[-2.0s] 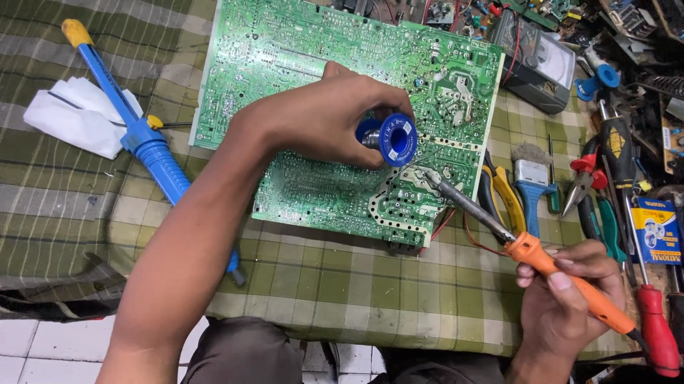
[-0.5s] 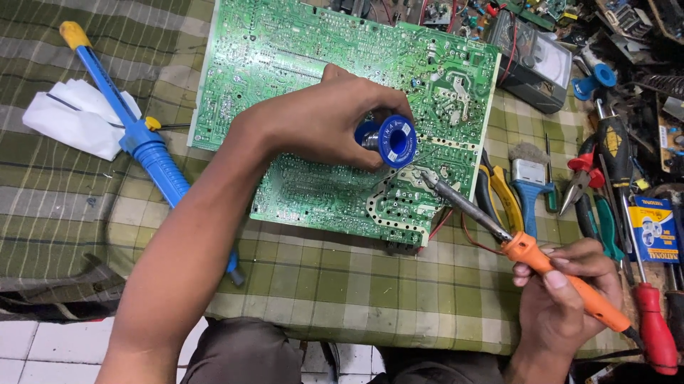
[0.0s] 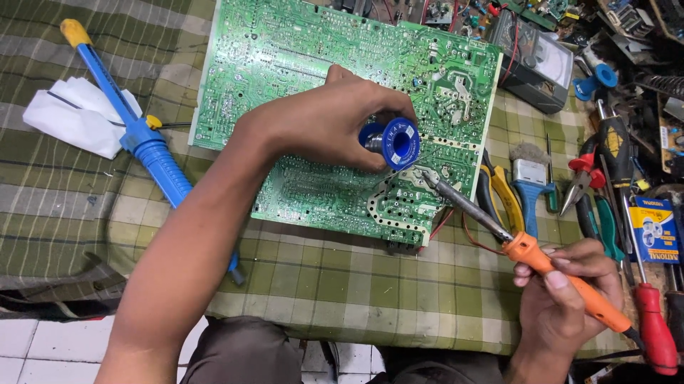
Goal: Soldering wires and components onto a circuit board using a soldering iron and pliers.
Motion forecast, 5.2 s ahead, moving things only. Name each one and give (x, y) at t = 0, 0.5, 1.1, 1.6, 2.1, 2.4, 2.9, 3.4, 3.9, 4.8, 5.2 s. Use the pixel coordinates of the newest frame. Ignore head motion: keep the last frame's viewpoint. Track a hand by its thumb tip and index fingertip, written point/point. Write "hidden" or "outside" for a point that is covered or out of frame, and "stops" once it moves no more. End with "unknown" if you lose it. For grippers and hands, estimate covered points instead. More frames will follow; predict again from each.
blue spool of solder wire: (391, 142) (327, 21) (153, 10) (158, 29) (163, 50) stops
left hand: (385, 169)/(411, 133) (339, 61)/outside (141, 39)/outside outside (420, 160)/(425, 154) (411, 147)/(410, 148) (407, 162)/(397, 162) (411, 161)/(400, 162) (411, 166)/(404, 165) (405, 172)/(403, 171) (403, 166)/(398, 172)

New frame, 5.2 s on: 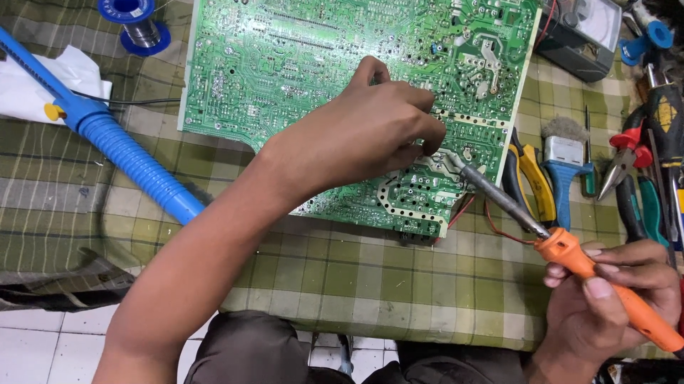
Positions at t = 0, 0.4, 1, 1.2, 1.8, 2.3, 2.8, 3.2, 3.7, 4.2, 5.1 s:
left hand: (416, 151)/(410, 159) (417, 147)/(416, 149) (421, 138)/(413, 141) (420, 137)/(415, 142) (419, 142)/(419, 146) (424, 145)/(417, 151) (423, 144)/(416, 153) (421, 143)/(414, 151) (420, 141)/(414, 149) (421, 143)/(416, 148) (421, 152)/(413, 153)

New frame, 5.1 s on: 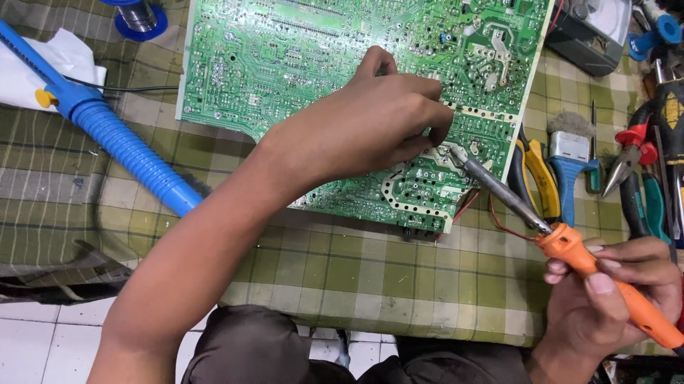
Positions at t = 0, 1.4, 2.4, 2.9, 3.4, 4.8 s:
orange-handled soldering iron: (565, 244) (564, 246) (568, 247) (598, 245) (605, 245) (628, 242)
left hand: (429, 145)/(421, 146) (428, 144)/(420, 148) (430, 151)/(419, 150) (432, 144)/(419, 149) (432, 149)/(421, 148) (427, 132)/(429, 129)
right hand: (600, 273)/(612, 276) (597, 275)/(612, 278) (603, 277)/(615, 276) (629, 287)/(633, 281) (642, 286)/(645, 280) (657, 280)/(671, 281)

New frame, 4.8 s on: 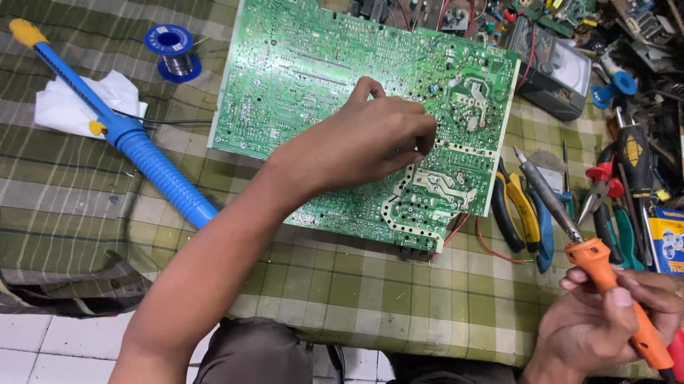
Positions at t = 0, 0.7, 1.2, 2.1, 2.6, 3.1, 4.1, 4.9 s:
orange-handled soldering iron: (593, 259) (535, 142) (570, 160) (641, 161) (662, 166) (683, 172) (604, 176) (630, 179)
blue spool of solder wire: (174, 53) (174, 53) (174, 53) (174, 53) (168, 37) (161, 19) (508, 233) (412, 111)
left hand: (419, 162)/(420, 159) (440, 183)/(444, 175) (439, 170)/(441, 160) (424, 159)/(415, 144) (262, 52)/outside (173, 26)/outside (553, 246)/(594, 205) (409, 138)/(453, 81)
right hand: (619, 292)/(631, 294) (452, 198)/(482, 175) (541, 199)/(538, 184) (644, 196)/(642, 187) (668, 201)/(660, 192) (683, 210)/(677, 200) (555, 232)/(555, 225) (646, 203)/(660, 207)

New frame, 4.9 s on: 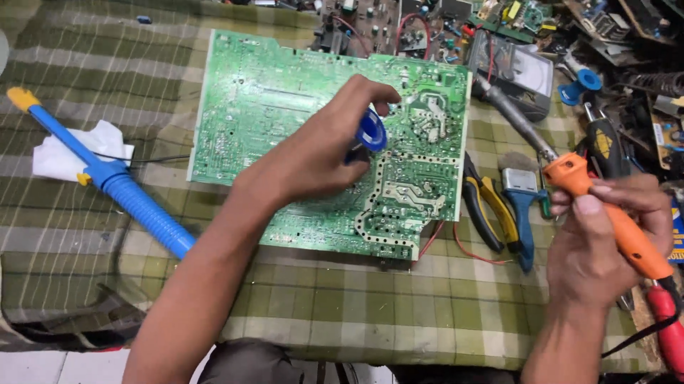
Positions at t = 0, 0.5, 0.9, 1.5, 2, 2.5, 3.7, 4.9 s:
orange-handled soldering iron: (572, 176) (522, 222) (514, 221) stops
blue spool of solder wire: (367, 132) (366, 146) (368, 148) (368, 152) (370, 152) (373, 154) (295, 92) (292, 125)
left hand: (362, 158)/(390, 105) (356, 159)/(394, 124) (354, 159)/(394, 128) (353, 159)/(394, 127) (352, 156)/(396, 127) (354, 158)/(396, 131) (325, 119)/(326, 83) (370, 182)/(365, 159)
right hand: (587, 197)/(603, 200) (549, 235)/(560, 238) (538, 232)/(551, 239) stops

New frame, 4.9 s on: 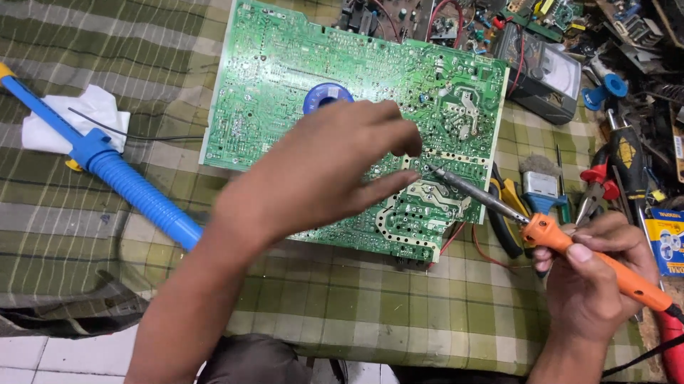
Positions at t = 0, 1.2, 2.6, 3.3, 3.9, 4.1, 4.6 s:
left hand: (416, 182)/(410, 156) (371, 166)/(403, 172) (382, 154)/(393, 176) (386, 151)/(399, 172) (398, 152)/(399, 175) (405, 159)/(404, 171) (406, 162)/(404, 181)

